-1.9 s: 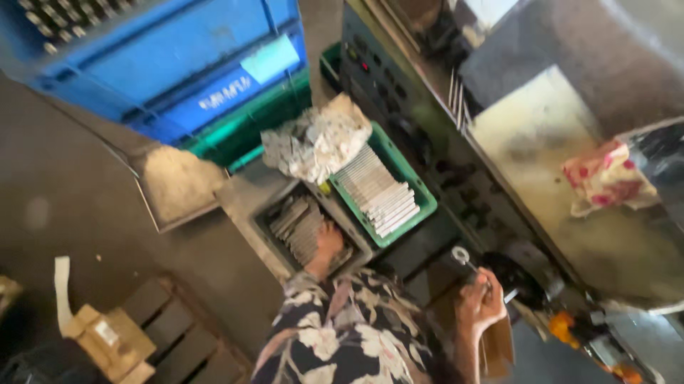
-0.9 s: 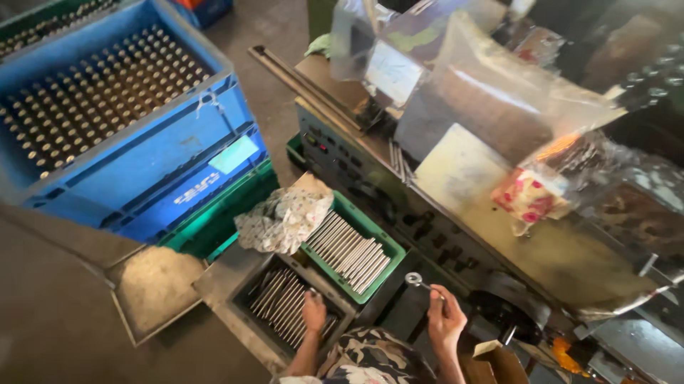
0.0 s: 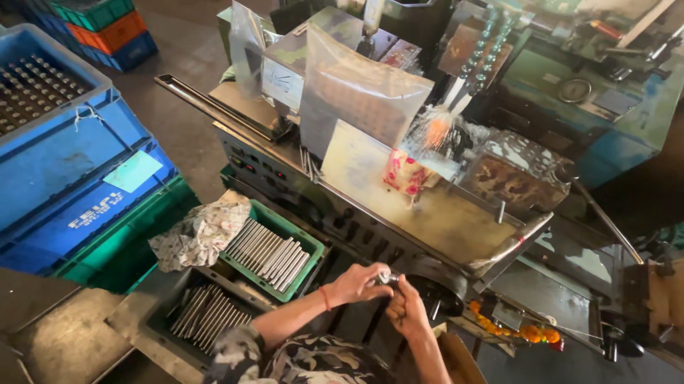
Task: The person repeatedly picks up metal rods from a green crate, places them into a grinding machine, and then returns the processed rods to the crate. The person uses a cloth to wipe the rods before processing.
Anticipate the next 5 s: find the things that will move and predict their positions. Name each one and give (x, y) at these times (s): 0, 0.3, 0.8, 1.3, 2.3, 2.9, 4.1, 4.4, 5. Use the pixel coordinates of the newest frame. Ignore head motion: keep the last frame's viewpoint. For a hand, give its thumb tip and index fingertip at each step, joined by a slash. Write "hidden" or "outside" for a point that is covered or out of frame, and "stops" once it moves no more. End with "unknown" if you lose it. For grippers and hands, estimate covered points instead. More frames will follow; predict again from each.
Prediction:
steel rod: (374, 282) (404, 268) (416, 283) (371, 287) (312, 270) (315, 277) (352, 247) (342, 262) (324, 283)
ring-shaped metal driving dog: (386, 277) (409, 264) (421, 276) (394, 259) (325, 240) (338, 246) (365, 215) (360, 229) (344, 250)
small metal wrench: hidden hidden (441, 304) (419, 287) (359, 253) (358, 261) (399, 239) (380, 245) (368, 269)
left hand: (391, 287)/(389, 270) (424, 272)/(417, 269) (441, 284)/(431, 279) (410, 263)/(403, 263) (338, 241)/(333, 242) (351, 249)/(342, 252) (375, 221)/(372, 221) (370, 235)/(366, 236) (360, 258)/(354, 259)
right hand: (405, 274)/(398, 285) (435, 277)/(425, 289) (439, 295)/(443, 288) (411, 279)/(412, 272) (367, 260)/(362, 250) (363, 264)/(362, 257) (399, 239)/(398, 239) (385, 247)/(386, 243) (363, 274)/(367, 261)

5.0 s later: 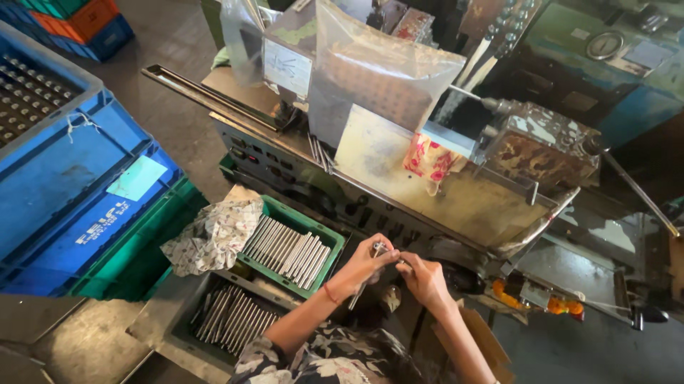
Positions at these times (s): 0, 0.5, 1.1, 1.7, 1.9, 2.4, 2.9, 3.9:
steel rod: (362, 284) (380, 279) (438, 218) (468, 113) (464, 112) (451, 95) (465, 91) (475, 82)
steel rod: (464, 93) (464, 93) (464, 93) (464, 93) (463, 94) (461, 105) (450, 99) (419, 151)
ring-shaped metal driving dog: (379, 247) (397, 246) (458, 196) (460, 96) (457, 94) (440, 87) (448, 83) (455, 75)
ring-shaped metal driving dog: hidden hidden (446, 84) (446, 84) (446, 85) (448, 92) (434, 91) (421, 146)
small metal wrench: (403, 263) (419, 270) (470, 227) hidden hidden hidden hidden hidden
long metal tailstock lever: (641, 194) (641, 194) (641, 194) (630, 190) (628, 192) (634, 186) (627, 190) (644, 189)
left hand: (395, 254)/(389, 254) (411, 253)/(404, 251) (471, 203)/(464, 205) (473, 88)/(468, 87) (469, 87)/(463, 84) (460, 85)/(449, 84) (460, 81)/(444, 80) (435, 153)/(428, 161)
right hand: (398, 268)/(401, 255) (413, 282)/(409, 288) (465, 232)/(464, 246) (660, 202)/(665, 224) (663, 208)/(656, 233) (676, 205)/(667, 227) (663, 214)/(657, 235) (544, 265)/(537, 269)

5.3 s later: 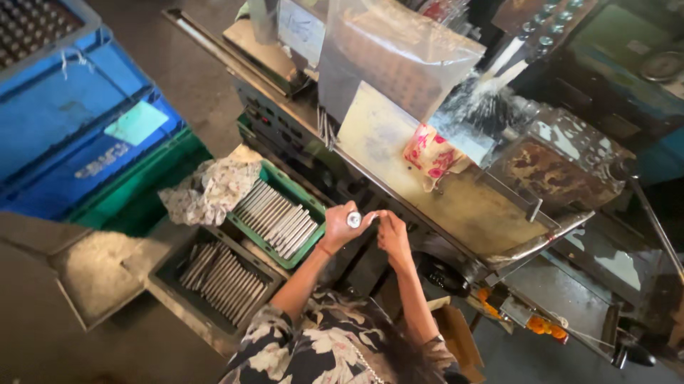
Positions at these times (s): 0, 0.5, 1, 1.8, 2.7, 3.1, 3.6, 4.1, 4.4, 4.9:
steel rod: (354, 220) (350, 227) (297, 230) hidden hidden hidden hidden hidden hidden hidden
steel rod: hidden hidden hidden hidden (249, 264) (342, 243) (381, 250) (378, 245) (389, 260) (430, 290)
ring-shaped metal driving dog: (354, 219) (334, 210) (356, 180) (340, 241) (321, 247) (349, 230) (387, 249) (383, 243) (395, 256) (439, 289)
small metal wrench: hidden hidden hidden hidden hidden hidden hidden hidden (414, 283) (452, 318)
left hand: (371, 211)/(353, 219) (349, 194)/(347, 209) (310, 224)/(306, 223) (204, 261)/(200, 249) (251, 267)/(249, 263) (346, 246)/(348, 225) (390, 262)/(389, 244) (396, 257)/(392, 250) (407, 270)/(403, 265) (452, 301)/(447, 294)
right hand: (384, 210)/(374, 216) (357, 209)/(359, 204) (378, 189)/(378, 187) (358, 249)/(361, 246) (338, 256)/(341, 250) (369, 246)/(368, 240) (408, 269)/(406, 264) (411, 265)/(402, 272) (407, 282)/(417, 280) (447, 313)/(454, 305)

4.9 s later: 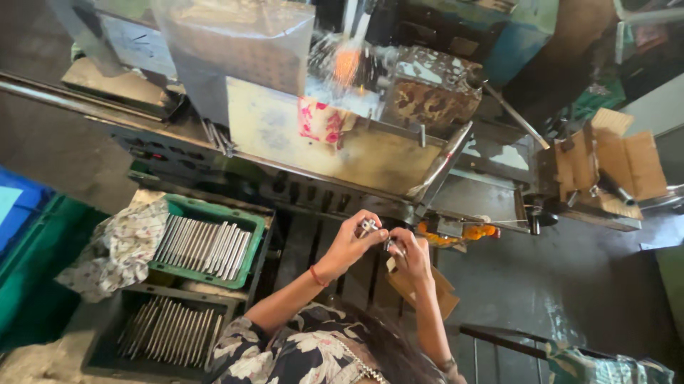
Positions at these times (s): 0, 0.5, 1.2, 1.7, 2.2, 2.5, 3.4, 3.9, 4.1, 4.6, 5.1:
steel rod: (363, 230) (369, 259) (324, 232) (246, 219) (317, 145) (362, 83) (357, 78) (358, 69) (360, 77) (367, 52) (360, 59)
ring-shaped metal driving dog: (369, 225) (392, 224) (348, 200) (233, 208) (322, 113) (350, 59) (345, 56) (347, 48) (349, 44) (352, 35) (345, 43)
small metal wrench: (393, 247) (412, 244) (366, 206) (381, 212) (449, 150) (548, 121) hidden hidden hidden hidden hidden
long metal tailstock lever: (516, 115) (516, 115) (516, 115) (516, 115) (516, 115) (510, 112) (508, 116) (505, 116) (508, 110) (509, 106) (509, 102)
left hand: (383, 231)/(378, 227) (406, 228)/(400, 229) (345, 195)/(341, 201) (232, 193)/(231, 202) (327, 117)/(327, 113) (359, 50)/(354, 54) (351, 42)/(348, 44) (354, 41)/(346, 38) (359, 46)/(351, 43) (366, 39)/(352, 33) (359, 42)/(345, 38)
right hand: (388, 245)/(391, 236) (410, 251)/(406, 259) (362, 210)/(374, 219) (375, 203)/(376, 211) (443, 144)/(446, 158) (539, 113)/(539, 126) (542, 125)/(539, 144) (539, 131)/(537, 151) (544, 124)/(540, 144) (548, 122)/(542, 140) (551, 123)/(543, 142)

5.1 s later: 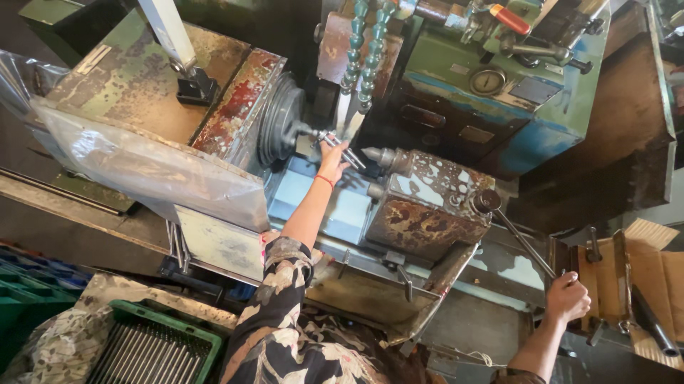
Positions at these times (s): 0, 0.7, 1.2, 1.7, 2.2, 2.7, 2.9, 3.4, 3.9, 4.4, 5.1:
steel rod: (341, 155) (333, 149) (333, 144) (329, 166) (216, 272) (191, 314) (247, 316) outside outside (177, 383) hidden
steel rod: (351, 155) (342, 148) (342, 142) (338, 141) (338, 141) hidden hidden hidden hidden hidden hidden
ring-shaped metal driving dog: (324, 137) (314, 138) (313, 138) (325, 156) (209, 274) (187, 314) (247, 315) outside outside (169, 339) (285, 375)
ring-shaped metal driving dog: (332, 138) (321, 136) (320, 133) (315, 133) (315, 133) hidden hidden hidden hidden hidden hidden
small metal wrench: hidden hidden hidden hidden hidden (275, 315) (264, 323) (234, 345) (197, 372) hidden hidden
long metal tailstock lever: (526, 244) (526, 243) (525, 248) (521, 261) stops
left hand: (349, 138)/(335, 129) (342, 133)/(320, 125) (338, 131)/(318, 124) (341, 161)/(340, 162) (229, 271)/(226, 272) (208, 306)/(203, 316) (263, 305)/(265, 311) (246, 379)/outside (167, 364)/outside (184, 367)/(189, 367) (111, 371)/(110, 360)
right hand: (579, 266)/(566, 281) (580, 265)/(569, 279) (562, 274)/(558, 286) (452, 334)/(434, 337) (402, 333)/(393, 335) (282, 314)/(278, 322) (287, 315)/(279, 324) (269, 350)/(262, 355) (183, 373)/(185, 365) (197, 341)/(198, 339) outside/(304, 382)

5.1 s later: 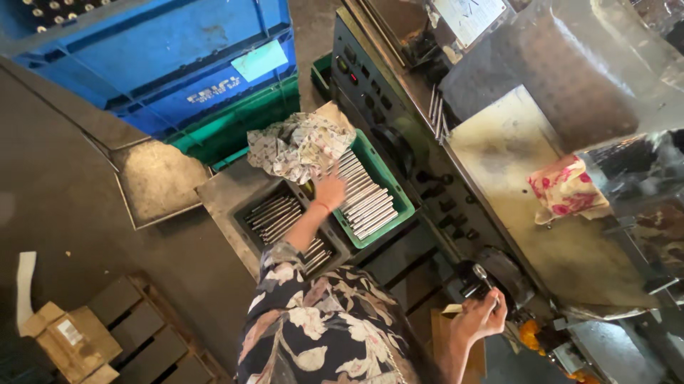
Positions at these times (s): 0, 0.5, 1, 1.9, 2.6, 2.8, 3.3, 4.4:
steel rod: hidden hidden hidden hidden (287, 204) (314, 211) (455, 246) (504, 318)
ring-shaped metal driving dog: (481, 273) (474, 261) (461, 253) (441, 249) (432, 247) (433, 243) (477, 243) (534, 305)
crumpled patterned cloth: (300, 147) (281, 143) stops
left hand: (344, 181)/(343, 172) (293, 172)/(286, 163) (282, 219)/(269, 193) (277, 202)/(274, 210) (293, 204)/(295, 211) (324, 210)/(320, 210) (461, 249)/(471, 230) (551, 327)/(541, 318)
right hand: (496, 291)/(494, 289) (490, 279)/(488, 277) (475, 271)/(476, 267) (454, 263)/(456, 260) (445, 262)/(447, 256) (447, 259)/(448, 252) (494, 267)/(493, 258) (537, 330)/(547, 333)

